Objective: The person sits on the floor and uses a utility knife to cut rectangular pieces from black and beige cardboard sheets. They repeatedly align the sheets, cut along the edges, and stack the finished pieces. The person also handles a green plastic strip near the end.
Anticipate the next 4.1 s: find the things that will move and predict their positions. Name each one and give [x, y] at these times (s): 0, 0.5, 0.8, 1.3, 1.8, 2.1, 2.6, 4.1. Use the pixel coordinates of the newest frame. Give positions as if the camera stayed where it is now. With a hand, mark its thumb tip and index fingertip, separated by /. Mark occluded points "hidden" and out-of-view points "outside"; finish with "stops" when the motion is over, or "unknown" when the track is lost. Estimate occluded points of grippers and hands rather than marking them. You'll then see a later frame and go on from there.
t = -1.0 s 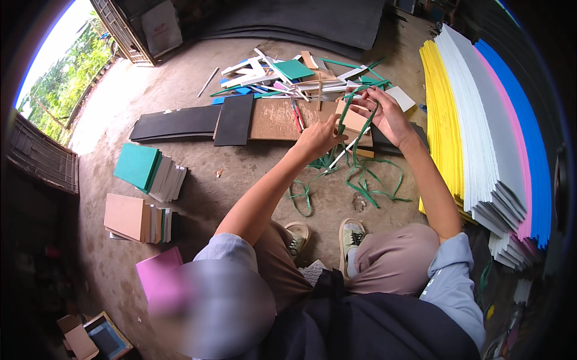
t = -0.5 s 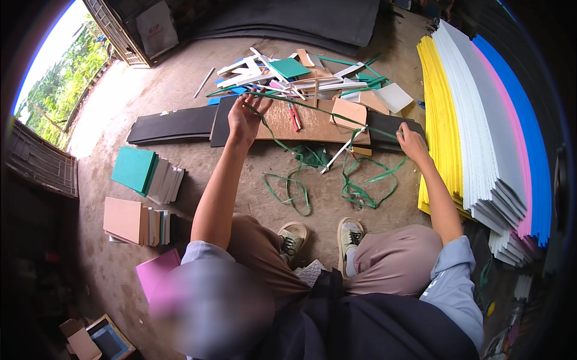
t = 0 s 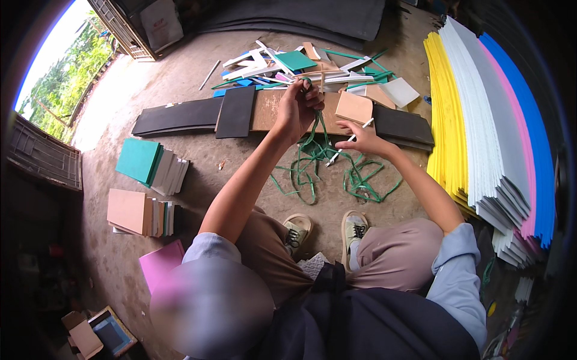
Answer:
long green plastic strip: [320, 144] [341, 127] [341, 116] [353, 136] [375, 113] [370, 95] [348, 117] [355, 178]
left hand: [301, 80]/[304, 89] [300, 122]/[287, 109] [241, 108]/[242, 126] [267, 143]/[253, 121] [347, 142]/[345, 130] [349, 122]/[341, 119] [318, 114]/[311, 114] [300, 166]/[295, 167]
right hand: [340, 146]/[340, 129] [376, 121]/[377, 122] [436, 145]/[437, 147] [421, 96]/[415, 95] [439, 59]/[427, 56] [421, 110]/[427, 89] [378, 126]/[375, 126] [361, 178]/[356, 175]

